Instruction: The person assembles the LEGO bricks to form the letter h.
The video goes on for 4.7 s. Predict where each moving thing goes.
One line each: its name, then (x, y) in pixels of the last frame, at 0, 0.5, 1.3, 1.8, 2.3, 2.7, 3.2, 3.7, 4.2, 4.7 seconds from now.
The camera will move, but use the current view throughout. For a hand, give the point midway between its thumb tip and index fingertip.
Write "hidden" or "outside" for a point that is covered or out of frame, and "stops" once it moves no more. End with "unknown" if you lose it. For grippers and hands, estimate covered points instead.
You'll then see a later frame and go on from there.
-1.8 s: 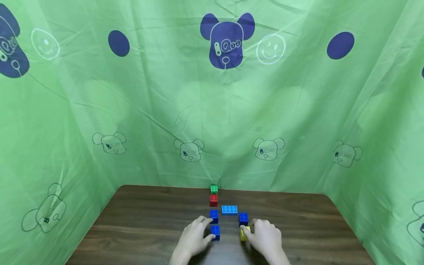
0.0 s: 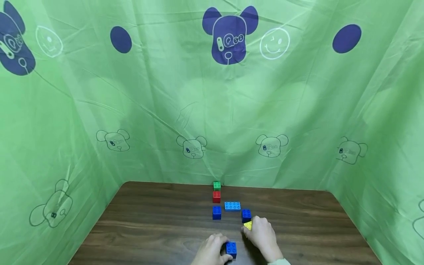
yellow square brick: (248, 226) (248, 226) (249, 226) (238, 221) (232, 236) (232, 242) stops
right hand: (247, 231) (247, 232) (247, 231) (235, 223) (229, 240) (226, 249) stops

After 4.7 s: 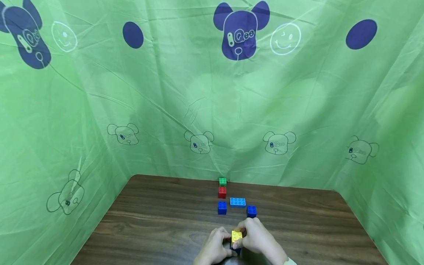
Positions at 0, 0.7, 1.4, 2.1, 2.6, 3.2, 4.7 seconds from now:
blue square brick: (236, 250) (237, 250) (232, 252) (227, 255) (193, 233) (185, 226) hidden
yellow square brick: (237, 237) (237, 237) (237, 238) (227, 242) (192, 222) (183, 217) (183, 217)
left hand: (236, 251) (236, 251) (237, 251) (225, 251) (192, 229) (183, 225) (219, 197)
right hand: (233, 245) (233, 245) (232, 243) (231, 229) (249, 212) stops

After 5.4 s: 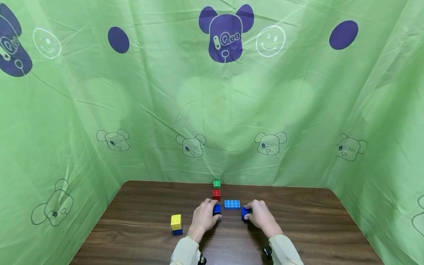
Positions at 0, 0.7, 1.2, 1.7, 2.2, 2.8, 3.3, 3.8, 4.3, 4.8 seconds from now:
blue square brick: (217, 210) (216, 210) (218, 215) (232, 235) (236, 250) stops
blue square brick: (245, 213) (245, 214) (245, 214) (245, 214) (245, 214) (245, 214) (245, 214) (244, 214) (240, 219) (235, 241)
left hand: (218, 210) (217, 212) (220, 217) (235, 239) (238, 254) (236, 255) stops
right hand: (244, 214) (244, 215) (244, 215) (244, 214) (244, 214) (244, 214) (244, 214) (243, 214) (239, 219) (232, 243)

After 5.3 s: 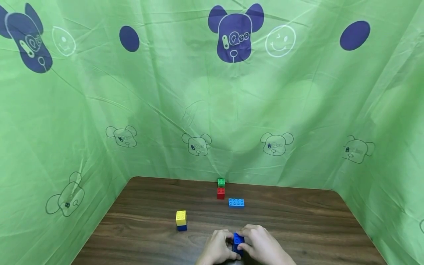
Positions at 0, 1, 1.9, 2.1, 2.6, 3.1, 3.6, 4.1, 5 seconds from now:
blue square brick: (182, 227) (182, 227) (182, 227) (182, 227) (182, 227) (185, 229) (189, 230) (215, 241) hidden
yellow square brick: (181, 218) (181, 218) (181, 218) (181, 218) (181, 218) (181, 218) (186, 219) (213, 227) (230, 238)
blue square brick: (237, 250) (237, 250) (237, 250) (237, 250) (237, 251) (238, 251) (238, 252) (240, 251) (253, 247)
blue square brick: (239, 239) (239, 242) (239, 241) (239, 241) (239, 242) (239, 242) (239, 243) (241, 242) (254, 237)
left hand: (239, 255) (240, 256) (239, 255) (239, 255) (238, 252) (189, 215) (190, 222) (218, 229) (234, 242)
right hand: (236, 244) (238, 246) (236, 245) (236, 246) (237, 248) (237, 248) (237, 248) (239, 246) (252, 241)

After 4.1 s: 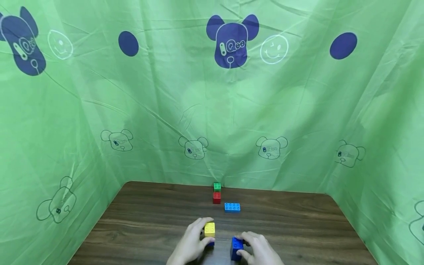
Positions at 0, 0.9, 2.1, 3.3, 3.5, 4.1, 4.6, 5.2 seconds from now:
yellow square brick: (209, 230) (226, 241) (225, 240) (225, 240) (225, 240) (225, 240) (225, 240) (229, 239)
blue square brick: (236, 255) (249, 249) stops
blue square brick: (237, 245) (250, 239) stops
left hand: (214, 232) (229, 245) (228, 248) (228, 248) (227, 249) (227, 249) (228, 249) (232, 248)
right hand: (235, 249) (248, 243) (248, 242) (230, 207) (232, 211) (231, 211) (231, 211) (237, 217)

